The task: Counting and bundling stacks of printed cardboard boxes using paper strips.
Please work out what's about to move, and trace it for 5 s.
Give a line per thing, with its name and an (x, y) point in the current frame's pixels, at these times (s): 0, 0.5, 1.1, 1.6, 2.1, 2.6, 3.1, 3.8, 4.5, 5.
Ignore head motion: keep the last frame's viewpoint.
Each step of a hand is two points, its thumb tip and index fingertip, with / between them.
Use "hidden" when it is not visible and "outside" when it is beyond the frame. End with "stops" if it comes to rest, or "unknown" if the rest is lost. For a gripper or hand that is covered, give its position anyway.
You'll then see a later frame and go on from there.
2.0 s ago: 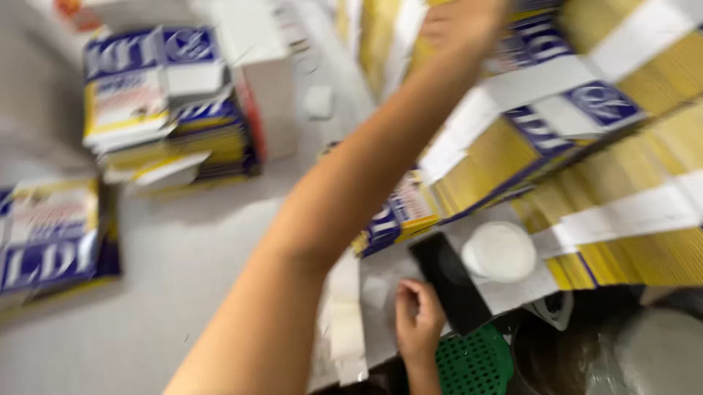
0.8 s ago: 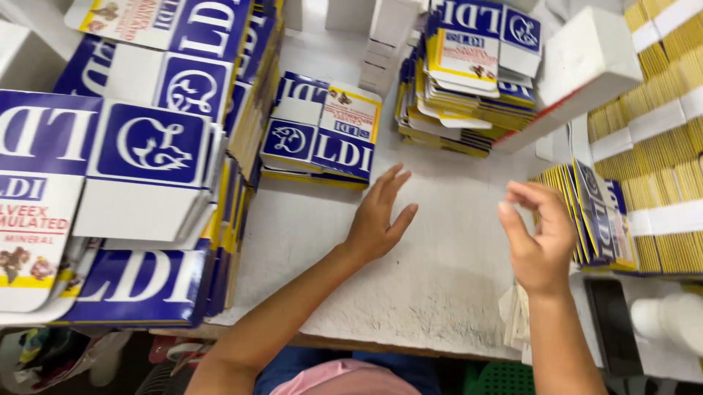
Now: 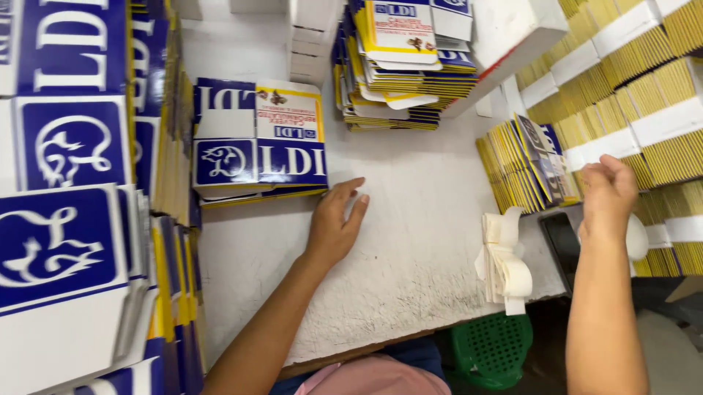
stack of flat blue and yellow LDI cartons: (527, 165) (527, 165) (541, 157) (426, 193) (399, 202) (396, 203) (396, 204) (394, 204) (390, 279) (394, 290)
batch of flat blue and yellow LDI cartons: (415, 24) (415, 24) (415, 24) (415, 24) (405, 5) (403, 11) (406, 17) (401, 5) (475, 223) (411, 294)
left hand: (366, 198)/(362, 181) (529, 146)/(479, 156) (539, 148)/(490, 154) (405, 186)/(402, 182) (375, 196)/(363, 185) (371, 197)/(358, 190) (369, 198)/(357, 190) (369, 199)/(358, 190) (365, 237)/(382, 233) (346, 262)/(366, 237)
right hand: (581, 172)/(600, 155) (565, 246)/(560, 236) (568, 244)/(561, 235) (588, 162)/(591, 158) (401, 93)/(376, 21) (397, 80)/(375, 24) (392, 67)/(366, 65) (406, 56)/(388, 57) (534, 294)/(581, 327) (453, 347)/(442, 352)

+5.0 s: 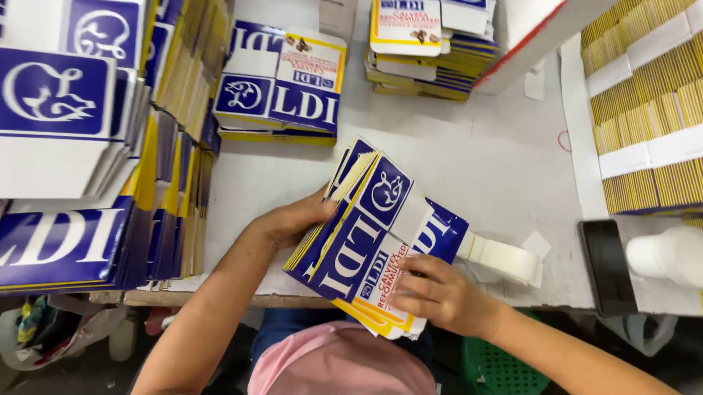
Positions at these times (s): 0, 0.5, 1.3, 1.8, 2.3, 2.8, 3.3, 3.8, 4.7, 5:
stack of flat blue and yellow LDI cartons: (368, 236) (380, 263) (382, 246) (381, 255) (384, 243) (381, 249) (383, 254) (376, 242) (378, 225) (384, 252)
thin bunch of flat LDI cartons: hidden hidden hidden hidden hidden hidden hidden (331, 165) (339, 149) (338, 161)
left hand: (322, 187)/(357, 183) (331, 262)/(331, 180) (270, 210)/(317, 171) (287, 236)/(306, 188) (284, 184)/(320, 173) (305, 175)/(335, 190) (304, 179)/(333, 193) (302, 179)/(324, 175) (350, 310)/(279, 180) (350, 294)/(288, 200)
right hand: (410, 301)/(395, 298) (417, 310)/(454, 265) (417, 200)/(409, 180) (441, 227)/(424, 199) (463, 205)/(434, 196) (340, 171)/(320, 143) (338, 178)/(301, 139) (338, 183)/(315, 174) (331, 161)/(309, 131) (328, 173)/(312, 142)

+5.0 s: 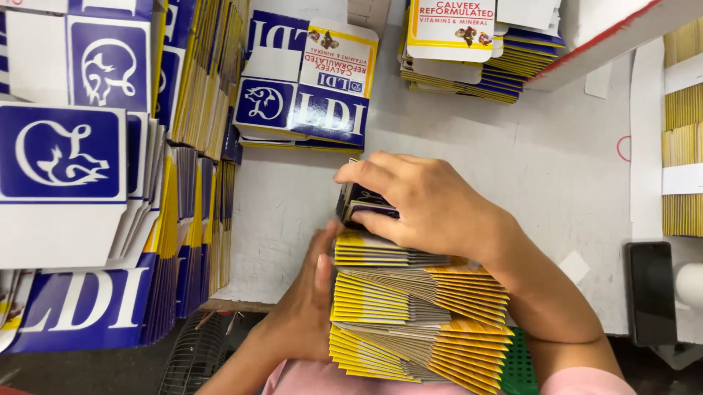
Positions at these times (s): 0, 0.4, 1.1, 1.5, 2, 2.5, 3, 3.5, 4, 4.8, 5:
stack of flat blue and yellow LDI cartons: (417, 305) (409, 250) (415, 270) (422, 285) (420, 295) (417, 285) (421, 280) (416, 278) (416, 270) (409, 282) (406, 286)
thin bunch of flat LDI cartons: (371, 204) (654, 140) hidden hidden hidden hidden hidden hidden hidden hidden hidden
left hand: (376, 334)/(313, 254) (388, 289)/(345, 220) (365, 271)/(347, 209) (317, 334)/(369, 213) (298, 292)/(333, 219) (316, 302)/(332, 213) (326, 273)/(337, 200) (311, 262)/(334, 193) (319, 259)/(327, 192) (314, 261)/(328, 204) (317, 260)/(323, 204)
right hand: (358, 217)/(341, 181) (698, 225)/outside (452, 283)/(469, 254) (471, 233)/(461, 210) (472, 238)/(452, 232) (474, 241)/(452, 224) (520, 261)/(478, 209) (439, 205)/(446, 177) (487, 301)/(463, 270) (460, 237)/(440, 227) (461, 241)/(442, 230)

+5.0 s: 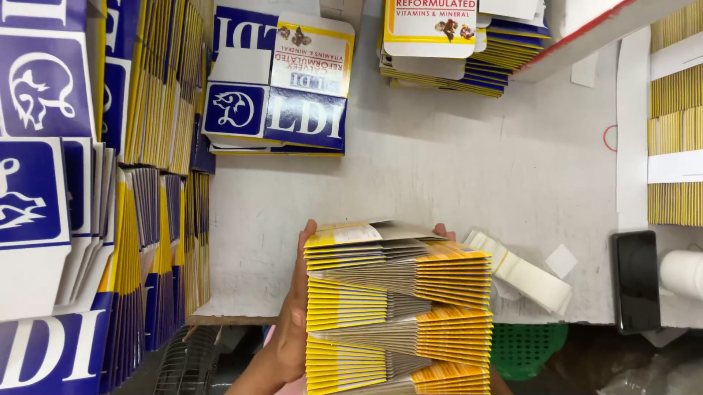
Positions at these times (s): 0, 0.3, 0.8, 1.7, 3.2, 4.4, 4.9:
stack of flat blue and yellow LDI cartons: (398, 309) (402, 329) (397, 314) (330, 277) (308, 272) (306, 265) (303, 262)
long white paper strip: hidden hidden hidden hidden (471, 245) (480, 222) (442, 213)
left hand: (295, 307)/(306, 233) (313, 370)/(310, 261) (365, 354)/(312, 253) (296, 275)/(302, 250) (271, 277)/(281, 251) (263, 276)/(277, 249) (264, 271)/(274, 244)
right hand: (455, 253)/(436, 240) (434, 308)/(406, 288) (417, 345)/(424, 306) (527, 260)/(525, 229) (416, 328)/(416, 309) (498, 167)/(562, 102) (410, 261)/(416, 231)

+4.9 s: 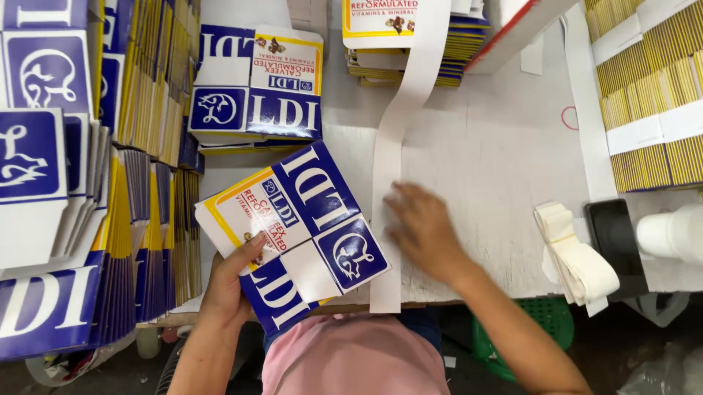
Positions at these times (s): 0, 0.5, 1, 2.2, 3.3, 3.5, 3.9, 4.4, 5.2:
stack of flat blue and yellow LDI cartons: (294, 233) (320, 248) (384, 259) (441, 251) (442, 244) (442, 243) (439, 247) (438, 244) (422, 174)
left hand: (258, 239)/(267, 220) (275, 254)/(294, 231) (344, 291)/(331, 227) (388, 280)/(341, 201) (379, 262)/(356, 186) (378, 262)/(365, 197) (376, 260)/(366, 197) (374, 258)/(368, 201) (381, 241)/(336, 181)
right hand: (394, 222)/(395, 192) (430, 268)/(425, 228) (440, 319)/(416, 246) (473, 302)/(521, 196) (471, 287)/(557, 194) (480, 286)/(528, 191) (460, 284)/(503, 192) (464, 279)/(487, 199) (440, 145)/(434, 141)

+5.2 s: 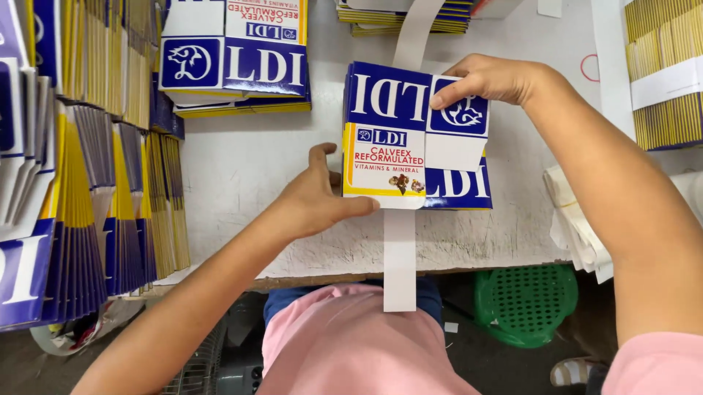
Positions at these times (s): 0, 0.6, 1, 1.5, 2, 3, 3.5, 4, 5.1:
stack of flat blue and yellow LDI cartons: (417, 137) (417, 140) (417, 145) (415, 146) (417, 152) (418, 144) (413, 142) (414, 144) (411, 147)
long white paper strip: (400, 236) (400, 236) (400, 236) (400, 236) (408, 258) (417, 156) (410, 162) (406, 154) (412, 139)
left hand: (372, 208)/(326, 147) (373, 206)/(416, 93) (382, 207)/(411, 99) (392, 212)/(417, 94) (391, 212)/(416, 96) (396, 195)/(406, 97) (423, 202)/(405, 96) (423, 199)/(411, 101) (412, 201)/(403, 88)
right hand: (437, 105)/(432, 102) (440, 109)/(445, 84) (414, 205)/(420, 164) (435, 282)/(411, 256) (429, 282)/(415, 272) (416, 143)/(425, 130) (413, 142)/(426, 136) (415, 125)/(436, 67) (442, 171)/(410, 152)

